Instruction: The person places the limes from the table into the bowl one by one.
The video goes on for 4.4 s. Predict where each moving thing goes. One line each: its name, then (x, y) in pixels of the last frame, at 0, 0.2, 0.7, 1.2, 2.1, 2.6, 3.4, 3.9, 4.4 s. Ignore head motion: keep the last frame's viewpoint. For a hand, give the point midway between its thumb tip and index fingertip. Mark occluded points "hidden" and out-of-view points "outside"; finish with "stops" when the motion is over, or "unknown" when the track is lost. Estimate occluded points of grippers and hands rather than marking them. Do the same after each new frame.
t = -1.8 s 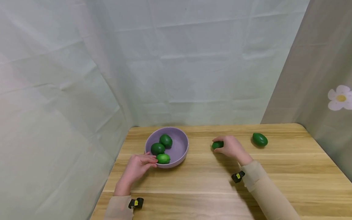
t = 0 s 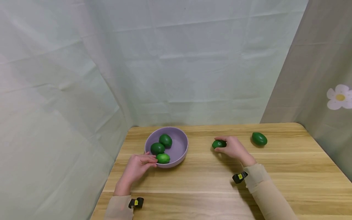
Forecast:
dark green lime: (219, 145) (219, 145) (217, 145) (218, 145) (216, 144) (213, 141) (206, 139) (199, 139) (187, 141)
right hand: (209, 144) (209, 144) (208, 145) (208, 145) (206, 143) (203, 141) (196, 139) (188, 140) (176, 142)

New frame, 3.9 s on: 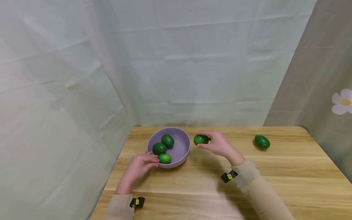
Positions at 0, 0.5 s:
dark green lime: (201, 140) (189, 142)
right hand: (190, 141) (178, 142)

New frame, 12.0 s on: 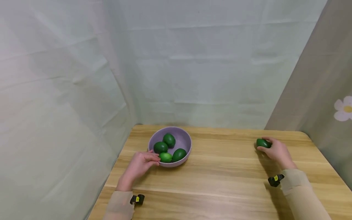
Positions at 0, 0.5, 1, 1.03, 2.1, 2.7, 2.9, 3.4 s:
dark green lime: (263, 144) (264, 144) (264, 143) (264, 143) (260, 140) (255, 137) (250, 135) (240, 135)
right hand: (255, 142) (255, 142) (255, 141) (255, 141) (252, 138) (246, 135) (242, 133) (232, 133)

